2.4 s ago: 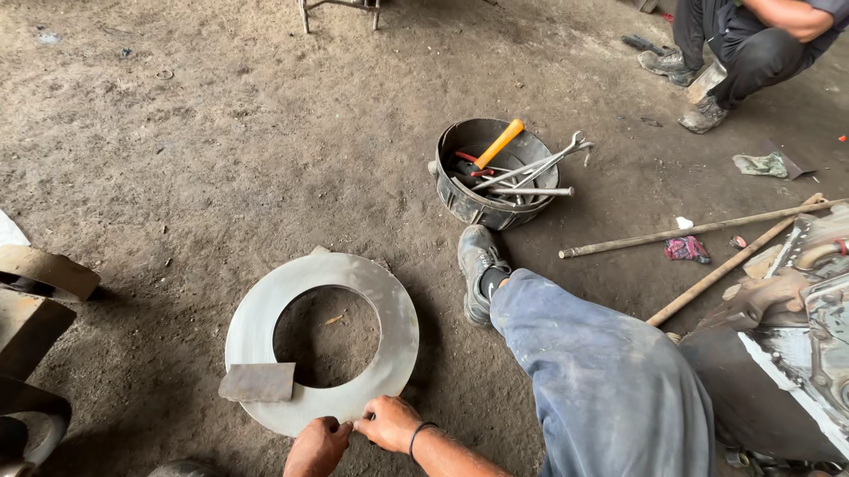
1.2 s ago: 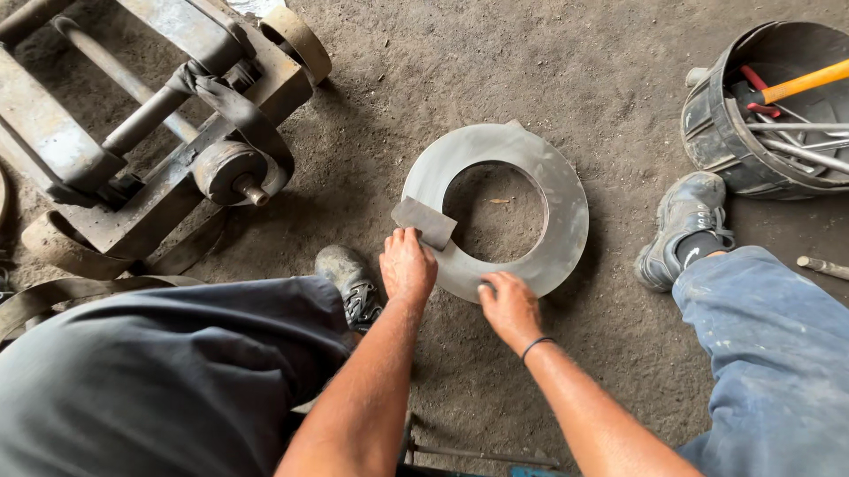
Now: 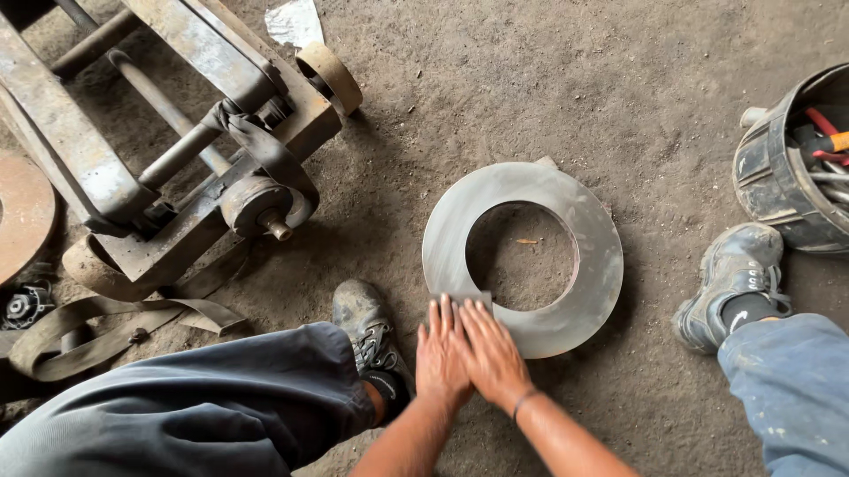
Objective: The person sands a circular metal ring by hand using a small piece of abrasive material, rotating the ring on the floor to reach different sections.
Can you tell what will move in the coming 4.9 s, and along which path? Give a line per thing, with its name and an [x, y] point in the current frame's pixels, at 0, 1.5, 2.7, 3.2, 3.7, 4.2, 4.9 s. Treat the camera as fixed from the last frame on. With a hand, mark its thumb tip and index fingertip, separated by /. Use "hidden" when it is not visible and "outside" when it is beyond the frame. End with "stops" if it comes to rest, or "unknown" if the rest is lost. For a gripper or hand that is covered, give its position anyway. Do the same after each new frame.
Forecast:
small grey sandpaper piece: [462, 307] [460, 304] [455, 255] [463, 289] [472, 324] [463, 277] [458, 279]
left hand: [471, 342]/[454, 299] [472, 332]/[456, 286] [468, 293]/[455, 247] [469, 335]/[459, 284] [483, 372]/[471, 320] [479, 322]/[466, 272] [470, 316]/[466, 275]
right hand: [454, 336]/[465, 304] [451, 330]/[464, 300] [443, 272]/[454, 251] [446, 316]/[460, 284] [461, 358]/[477, 326] [459, 298]/[464, 273] [448, 302]/[462, 280]

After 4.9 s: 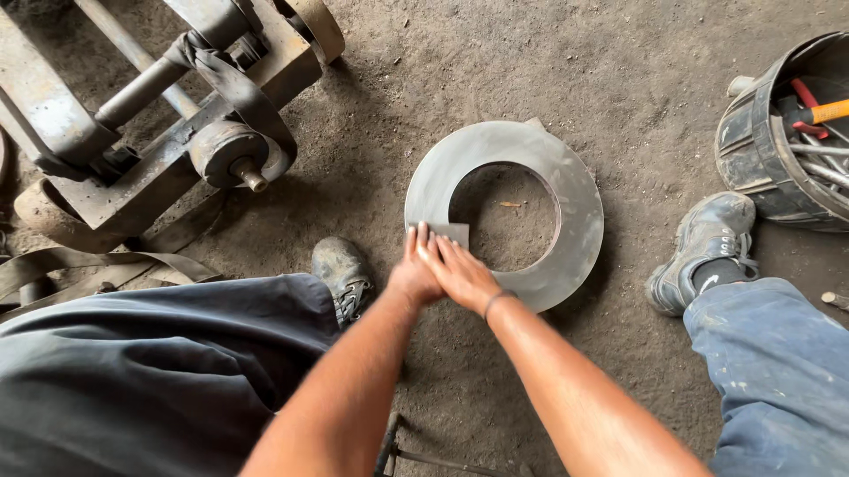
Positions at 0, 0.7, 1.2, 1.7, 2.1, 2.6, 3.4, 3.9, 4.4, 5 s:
small grey sandpaper piece: [439, 238] [434, 231] [457, 249] [474, 288] [437, 224] [443, 241] [436, 207] [448, 257] [447, 264] [440, 236]
left hand: [450, 274]/[448, 234] [444, 268]/[439, 229] [453, 290]/[450, 246] [473, 337]/[470, 286] [447, 263]/[437, 218] [454, 291]/[445, 244] [450, 241]/[443, 202] [458, 306]/[449, 256] [457, 313]/[449, 262] [450, 280]/[439, 234]
right hand: [428, 259]/[443, 239] [434, 260]/[419, 230] [436, 273]/[454, 247] [457, 318]/[476, 292] [432, 251]/[445, 231] [436, 280]/[444, 249] [434, 234]/[421, 211] [438, 296]/[453, 265] [443, 299]/[453, 270] [432, 264]/[445, 239]

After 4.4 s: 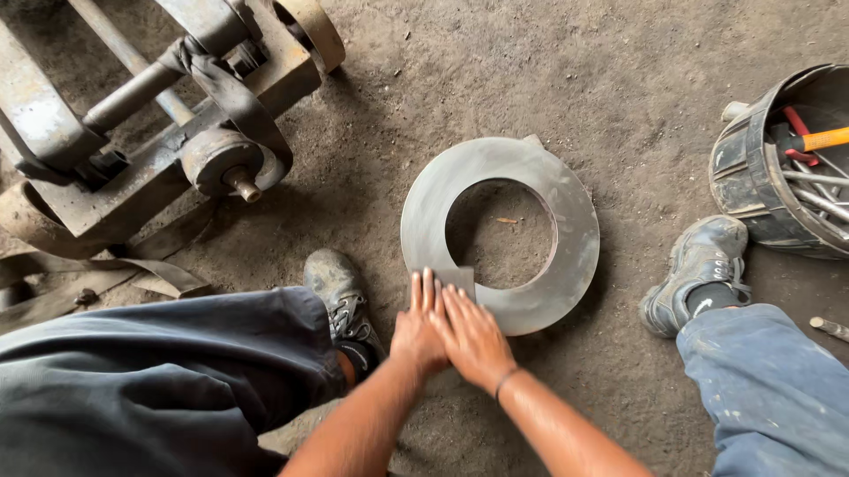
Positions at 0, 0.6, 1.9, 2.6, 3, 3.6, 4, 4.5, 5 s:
small grey sandpaper piece: [443, 284] [437, 254] [432, 208] [437, 219] [443, 288] [438, 271] [434, 205] [445, 283] [445, 273]
left hand: [452, 334]/[446, 281] [446, 299]/[436, 252] [443, 244]/[436, 211] [448, 258]/[443, 221] [444, 337]/[439, 285] [443, 319]/[434, 273] [444, 242]/[437, 206] [452, 329]/[444, 284] [456, 319]/[451, 271]
right hand: [438, 319]/[449, 288] [428, 282]/[441, 256] [427, 233]/[430, 213] [429, 245]/[430, 222] [432, 324]/[447, 294] [429, 309]/[441, 280] [431, 233]/[434, 210] [440, 324]/[451, 293] [448, 325]/[436, 297]

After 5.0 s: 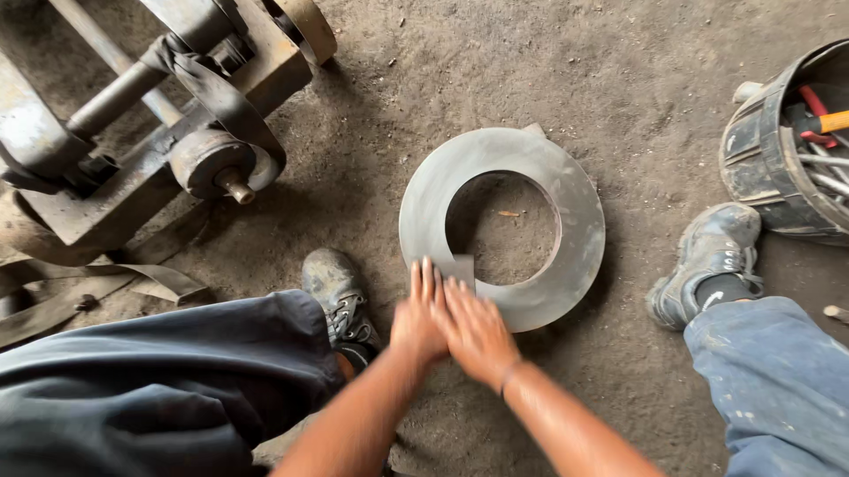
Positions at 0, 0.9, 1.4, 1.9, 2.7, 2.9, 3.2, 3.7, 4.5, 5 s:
small grey sandpaper piece: [443, 272] [442, 278] [434, 260] [421, 212] [425, 206] [437, 263] [431, 228] [430, 218] [429, 210] [438, 246]
left hand: [455, 319]/[449, 270] [449, 330]/[441, 283] [446, 312]/[439, 263] [433, 259]/[421, 214] [441, 248]/[428, 210] [448, 310]/[436, 266] [442, 277]/[431, 234] [423, 245]/[418, 220] [424, 193]/[430, 216] [442, 241]/[440, 257]
right hand: [447, 325]/[434, 297] [436, 327]/[449, 291] [439, 302]/[424, 276] [417, 249]/[420, 224] [425, 235]/[436, 220] [432, 319]/[428, 283] [421, 273]/[439, 243] [443, 226]/[448, 228] [432, 208]/[446, 214] [451, 254]/[458, 253]

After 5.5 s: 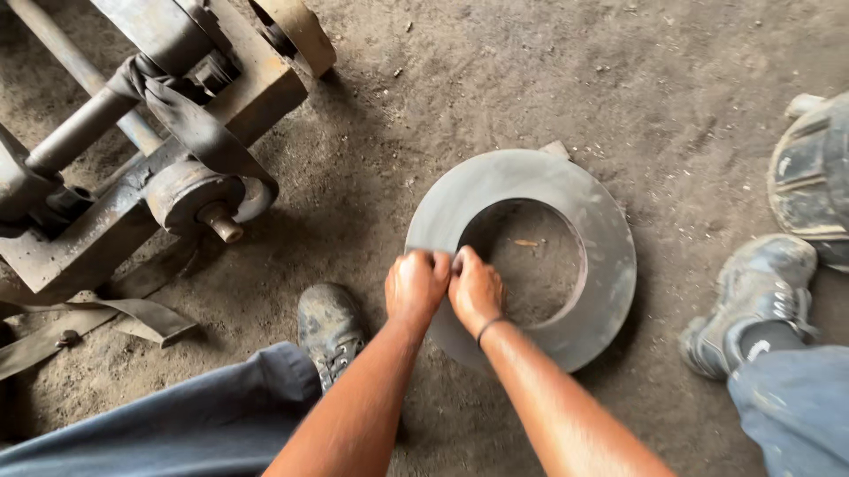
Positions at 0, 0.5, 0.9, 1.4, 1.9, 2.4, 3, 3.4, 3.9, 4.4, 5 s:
small grey sandpaper piece: [444, 262] [440, 233] [430, 248] [451, 330] [467, 347] [450, 348] [431, 268] [433, 275] [439, 325] [438, 283] [437, 261]
left hand: [442, 249]/[433, 263] [435, 223]/[430, 243] [441, 268]/[432, 257] [459, 379]/[457, 341] [451, 393]/[453, 339] [451, 380]/[442, 335] [439, 305]/[427, 260] [441, 315]/[427, 267] [448, 367]/[436, 313] [452, 320]/[438, 268] [450, 301]/[435, 251]
right hand: [454, 266]/[458, 264] [447, 232]/[448, 232] [462, 293]/[451, 255] [475, 408]/[467, 351] [473, 402]/[475, 363] [447, 378]/[458, 339] [442, 317]/[431, 290] [429, 320]/[438, 279] [439, 370]/[450, 326] [445, 325]/[433, 296] [440, 304]/[428, 274]

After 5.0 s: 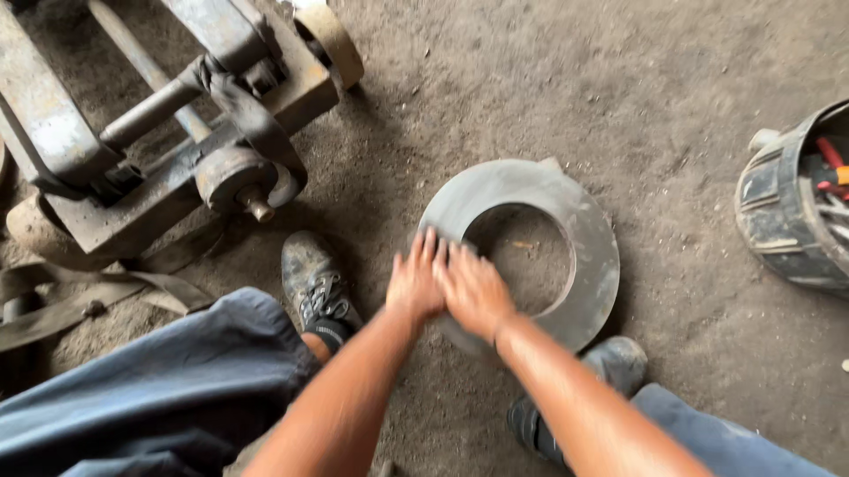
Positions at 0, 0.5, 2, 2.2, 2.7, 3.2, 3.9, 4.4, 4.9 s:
small grey sandpaper piece: [446, 246] [444, 233] [447, 246] [454, 322] [450, 263] [442, 256] [438, 244] [450, 287] [448, 316]
left hand: [455, 282]/[444, 239] [452, 270]/[444, 231] [457, 287]/[446, 242] [470, 367]/[458, 308] [464, 308]/[451, 256] [453, 293]/[442, 250] [451, 280]/[440, 240] [460, 335]/[450, 284] [459, 369]/[448, 316]
right hand: [447, 283]/[437, 257] [441, 259]/[446, 249] [443, 278]/[445, 257] [459, 354]/[460, 321] [455, 298]/[441, 273] [447, 296]/[438, 267] [439, 277]/[440, 254] [451, 334]/[448, 303] [447, 360]/[457, 327]

